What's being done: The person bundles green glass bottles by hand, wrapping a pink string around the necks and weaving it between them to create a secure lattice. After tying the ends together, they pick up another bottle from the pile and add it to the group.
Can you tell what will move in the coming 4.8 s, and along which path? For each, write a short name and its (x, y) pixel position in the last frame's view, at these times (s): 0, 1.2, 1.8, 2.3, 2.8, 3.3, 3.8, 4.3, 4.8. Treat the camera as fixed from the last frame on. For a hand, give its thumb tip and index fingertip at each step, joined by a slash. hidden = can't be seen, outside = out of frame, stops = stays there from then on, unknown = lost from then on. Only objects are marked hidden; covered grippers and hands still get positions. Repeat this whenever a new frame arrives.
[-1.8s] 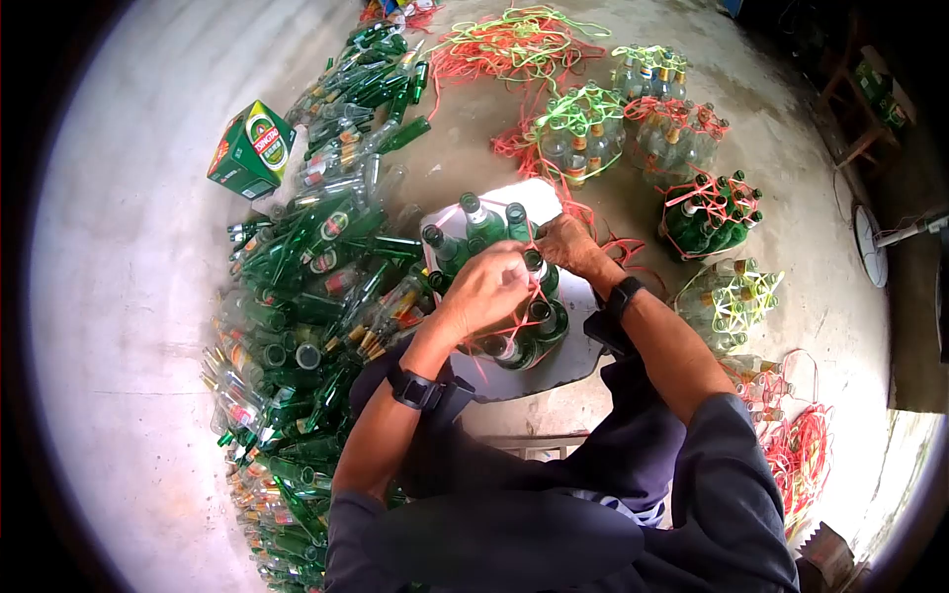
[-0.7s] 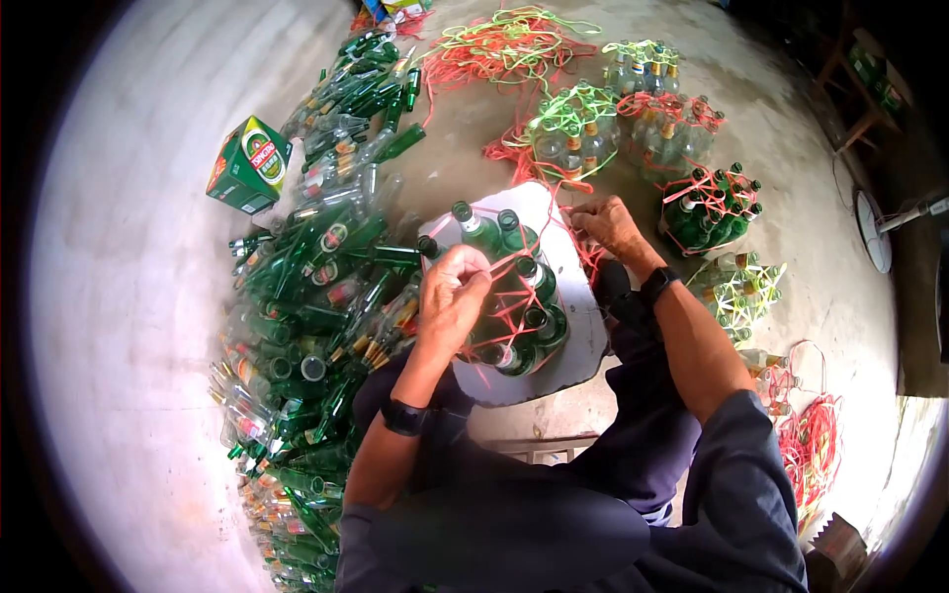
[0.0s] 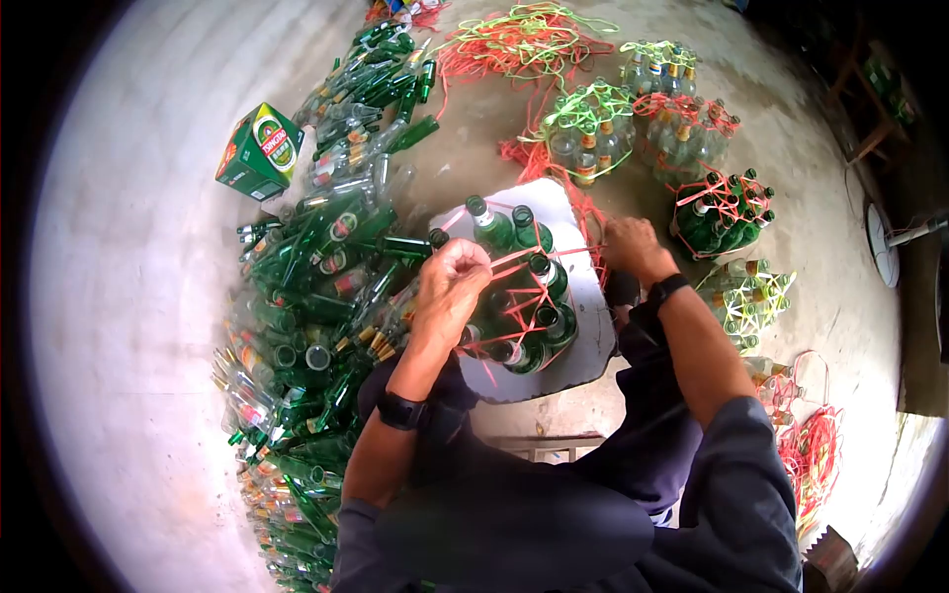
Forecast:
pink plastic string: (534, 252) (541, 247) (549, 248) (593, 263) (579, 280) (549, 256) stops
left hand: (487, 268)/(487, 262) (467, 233)/(477, 233) (491, 262)/(500, 233) (598, 303)/(596, 247) (596, 329)/(616, 295) (563, 327)/(552, 273) (563, 320)/(539, 268) stops
right hand: (601, 242)/(611, 237) (581, 243)/(589, 256) (594, 239)/(605, 262) (605, 226)/(599, 251) (568, 265)/(556, 255) (554, 254)/(546, 258) (546, 252)/(552, 253) (550, 252)/(557, 251) (558, 256)/(560, 254)

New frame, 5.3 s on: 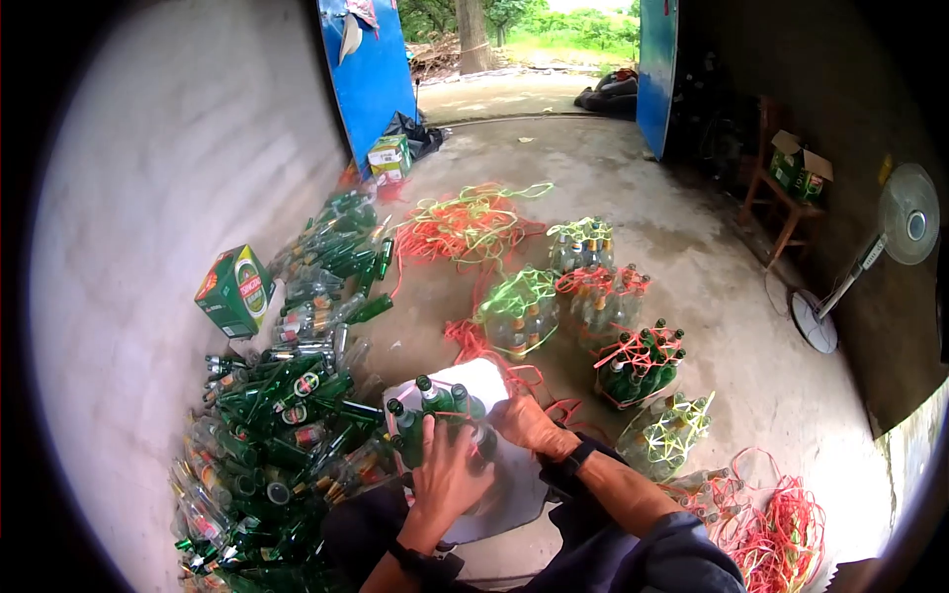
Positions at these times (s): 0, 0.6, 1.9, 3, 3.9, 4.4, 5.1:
bundle of green glass bottles: (442, 437) (436, 438) (420, 446) (411, 440) (434, 446) stops
pink plastic string: (483, 420) (480, 417) (483, 415) (446, 383) (475, 398) stops
left hand: (489, 464)/(469, 422) (487, 465)/(468, 423) (478, 462)/(459, 424) (475, 463)/(457, 428) (451, 520)/(417, 498) (467, 506)/(420, 484) (436, 496)/(418, 476)
right hand: (490, 418)/(495, 416) (489, 413)/(497, 415) (492, 410)/(507, 413) (452, 373)/(449, 370) (454, 383)/(467, 386) (459, 386)/(469, 381) (462, 387)/(476, 386)

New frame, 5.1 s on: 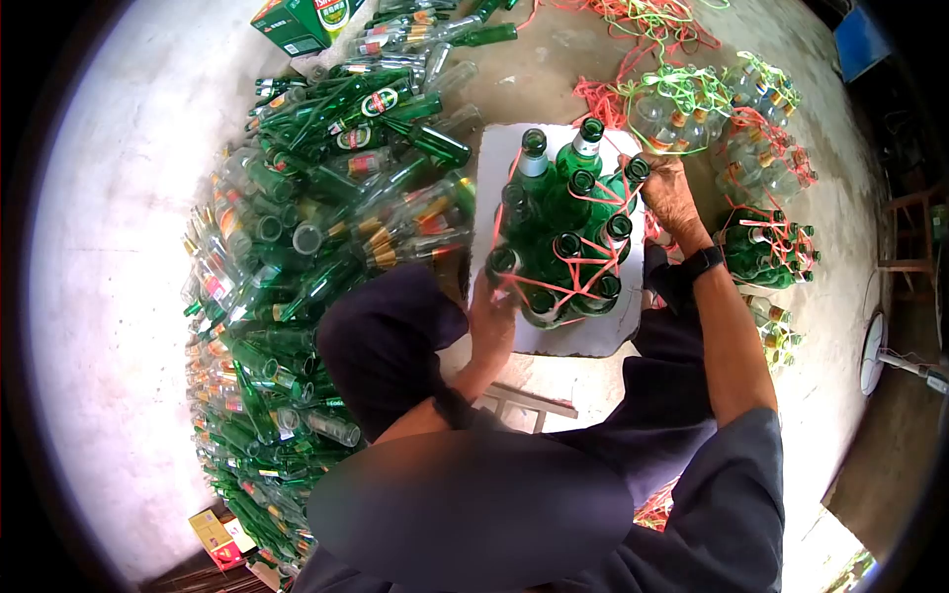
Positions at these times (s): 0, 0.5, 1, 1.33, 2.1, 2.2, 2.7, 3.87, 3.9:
bundle of green glass bottles: (564, 230) (561, 201) (564, 201) (562, 202) (576, 200) (576, 200) (585, 200) stops
pink plastic string: (632, 190) (644, 210) (642, 206) (638, 204) (638, 214) (637, 213) (632, 204) (622, 190) (622, 190)
left hand: (517, 292)/(505, 257) (476, 224)/(482, 197) (503, 263)/(486, 215) (507, 261)/(492, 209) (453, 199)/(454, 172) (501, 193)/(512, 170) (624, 202)/(659, 193) (574, 156)/(583, 153) (575, 153)/(584, 150)
right hand: (618, 164)/(632, 170) (645, 185)/(650, 201) (644, 180)/(647, 192) (641, 186)/(646, 199) (640, 208)/(643, 219) (638, 208)/(642, 219) (630, 202)/(636, 209) (653, 200)/(654, 221) (652, 201)/(654, 223)

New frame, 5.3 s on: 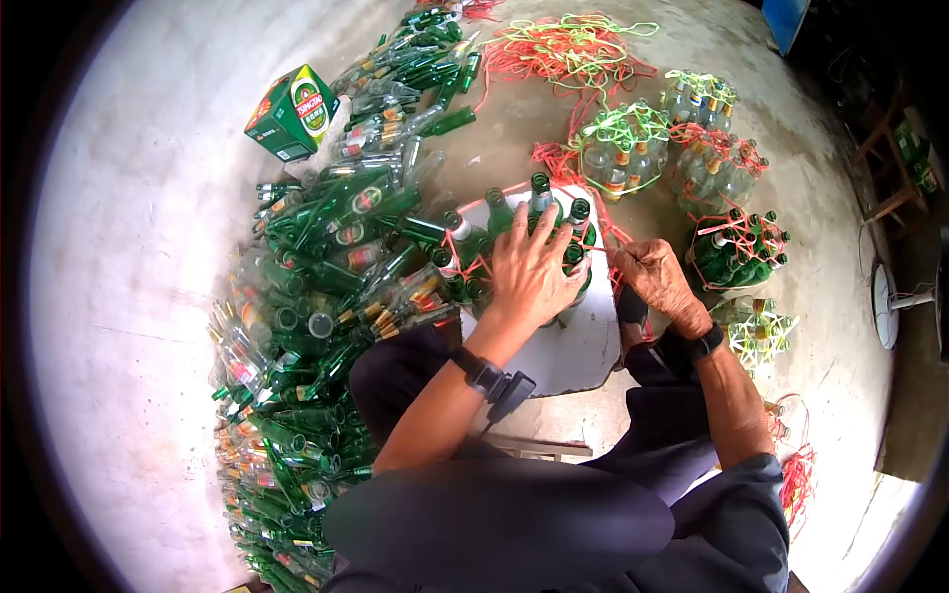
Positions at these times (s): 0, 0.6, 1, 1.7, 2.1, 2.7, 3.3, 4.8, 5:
pink plastic string: (601, 249) (601, 255) (604, 255) (572, 190) (587, 200) (602, 223) (573, 273) (547, 279) (544, 277)
left hand: (580, 259)/(566, 226) (579, 261)/(566, 228) (580, 262)/(566, 229) (580, 261)/(565, 233) (571, 275)/(559, 229) (493, 308)/(446, 277) (434, 278)/(422, 260) (517, 281)/(516, 271) (509, 273)/(510, 266)
right hand: (617, 259)/(608, 247) (618, 266)/(623, 266) (622, 265)/(624, 263) (577, 186)/(586, 185) (577, 199)/(580, 205) (594, 224)/(593, 219) (569, 274)/(586, 283) (567, 281)/(575, 285) (569, 283)/(573, 284)

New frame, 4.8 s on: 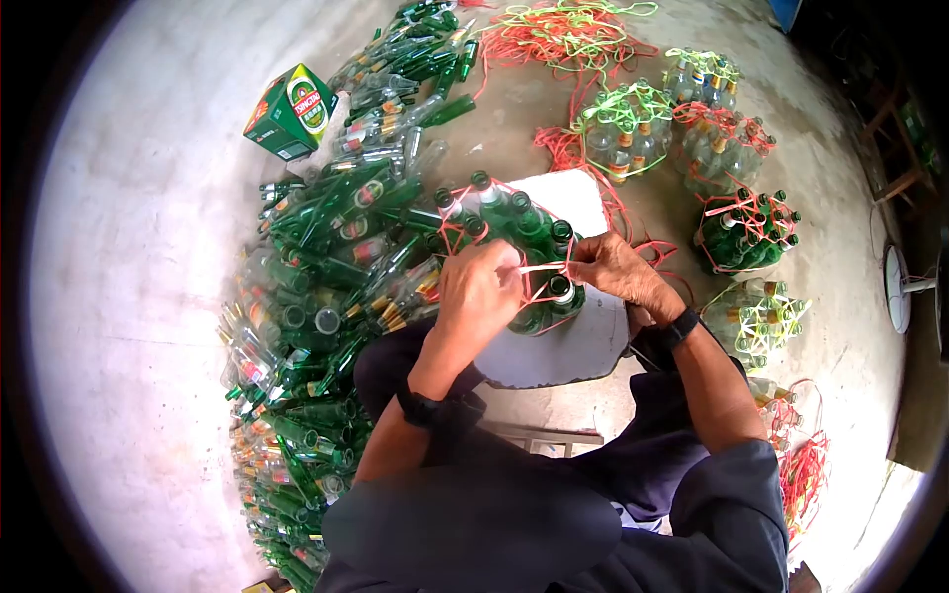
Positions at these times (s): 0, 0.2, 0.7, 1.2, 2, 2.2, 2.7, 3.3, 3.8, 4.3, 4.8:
bundle of green glass bottles: (512, 255) (512, 255) (512, 255) (512, 255) (515, 253) (514, 254) (495, 257) (485, 248) (504, 249) (514, 251) (514, 251)
pink plastic string: (546, 267) (543, 266) (542, 262) (562, 266) (579, 265) (581, 264) (577, 241) (562, 212) (551, 217) (545, 218) (526, 235)
left hand: (514, 270)/(513, 261) (506, 263)/(506, 256) (494, 239)/(500, 233) (507, 264)/(504, 240) (524, 294)/(537, 249) (524, 292)/(537, 247) (528, 286)/(530, 248) (529, 289)/(533, 253) (553, 249)/(543, 237) (531, 231)/(530, 221) (499, 257)/(494, 253)
right hand: (567, 269)/(576, 272) (570, 271)/(574, 271) (572, 269)/(565, 268) (591, 264)/(600, 270) (594, 263)/(617, 275) (596, 265)/(621, 274) (595, 242)/(599, 239) (551, 211)/(563, 214) (554, 227)/(559, 223) (543, 214)/(560, 221) (545, 208)/(578, 221)

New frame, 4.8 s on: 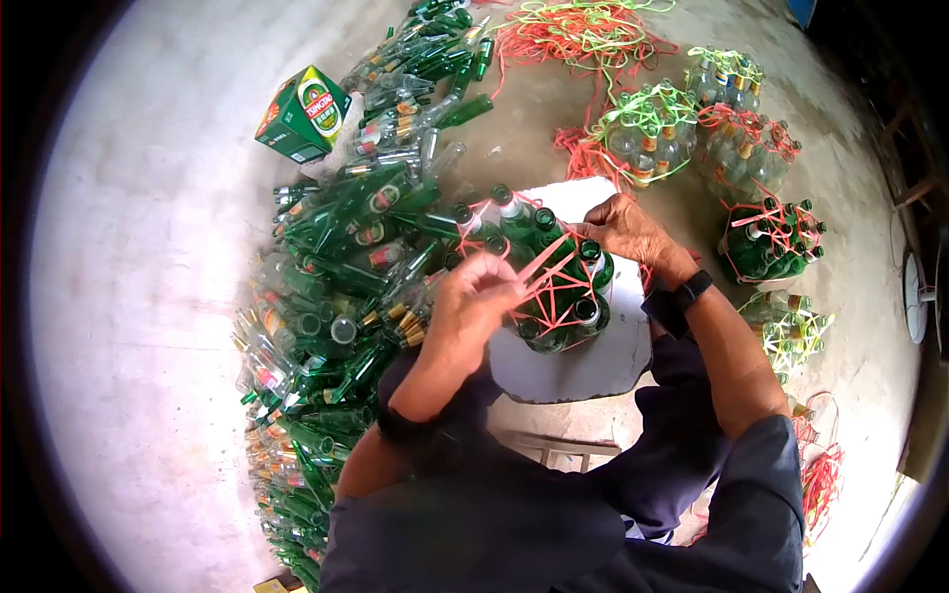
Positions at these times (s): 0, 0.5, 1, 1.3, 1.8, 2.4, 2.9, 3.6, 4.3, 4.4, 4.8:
pink plastic string: (550, 256) (548, 259) (544, 251) (543, 247) (536, 241) (541, 239) (545, 239) (570, 242) (586, 257) (593, 266) (587, 290)
left hand: (521, 284)/(516, 279) (519, 288)/(519, 285) (506, 272)/(507, 271) (506, 263)/(506, 266) (487, 241)/(487, 242) (472, 235)/(475, 231) (477, 238)/(481, 234) (532, 302)/(490, 253) (536, 325)/(467, 262) (524, 326)/(461, 258) (475, 313)/(455, 247)
right hand: (570, 225)/(604, 238) (573, 225)/(602, 238) (578, 229)/(592, 238) (578, 228)/(589, 238) (580, 229)/(587, 237) (578, 229)/(584, 238) (588, 228)/(605, 237) (603, 236)/(624, 257) (612, 254)/(632, 272) (613, 263)/(634, 281) (606, 301)/(623, 309)

